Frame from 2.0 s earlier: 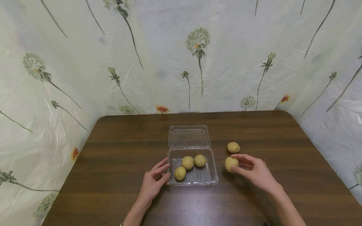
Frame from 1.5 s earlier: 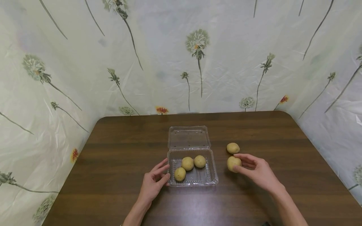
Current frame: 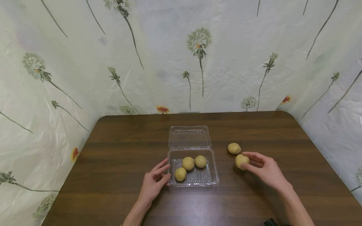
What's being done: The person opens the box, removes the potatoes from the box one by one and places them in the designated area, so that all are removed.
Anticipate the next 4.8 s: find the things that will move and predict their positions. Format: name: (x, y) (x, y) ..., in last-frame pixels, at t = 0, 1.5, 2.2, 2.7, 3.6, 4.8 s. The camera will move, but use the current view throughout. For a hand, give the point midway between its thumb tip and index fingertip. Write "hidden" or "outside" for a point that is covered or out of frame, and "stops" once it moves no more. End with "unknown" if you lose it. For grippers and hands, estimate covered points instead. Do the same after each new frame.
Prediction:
yellow potato: (242, 161) (247, 160) (249, 157) (249, 155) (249, 152) (247, 148)
right hand: (246, 157) (252, 155) (254, 152) (254, 150) (254, 147) (254, 143)

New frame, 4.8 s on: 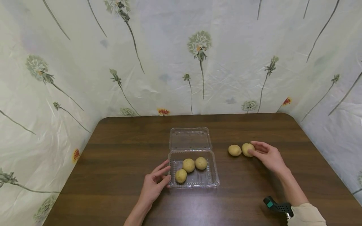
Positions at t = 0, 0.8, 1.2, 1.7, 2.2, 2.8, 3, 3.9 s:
right hand: (255, 144) (253, 144) (254, 144) (256, 144) (259, 145) (264, 149) (263, 153) (253, 159)

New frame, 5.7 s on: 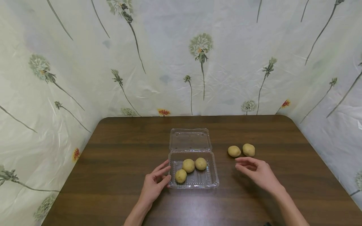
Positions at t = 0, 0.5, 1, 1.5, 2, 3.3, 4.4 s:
right hand: (241, 162) (238, 161) (231, 161) (224, 161) (217, 162) (207, 158) (204, 161)

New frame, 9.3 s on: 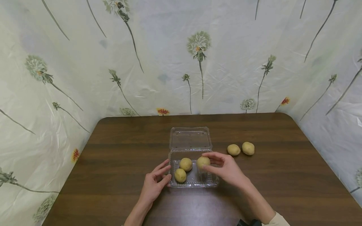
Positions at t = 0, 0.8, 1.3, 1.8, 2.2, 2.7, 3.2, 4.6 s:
yellow potato: (204, 163) (210, 162) (213, 162) (217, 162) (219, 162) (222, 162) (224, 162) (231, 163)
right hand: (209, 160) (216, 159) (219, 159) (222, 158) (224, 158) (227, 158) (229, 158) (236, 159)

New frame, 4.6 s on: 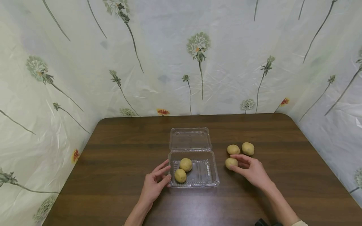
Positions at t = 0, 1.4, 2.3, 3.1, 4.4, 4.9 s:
right hand: (236, 159) (241, 157) (246, 160) (244, 169) (230, 168) (226, 166)

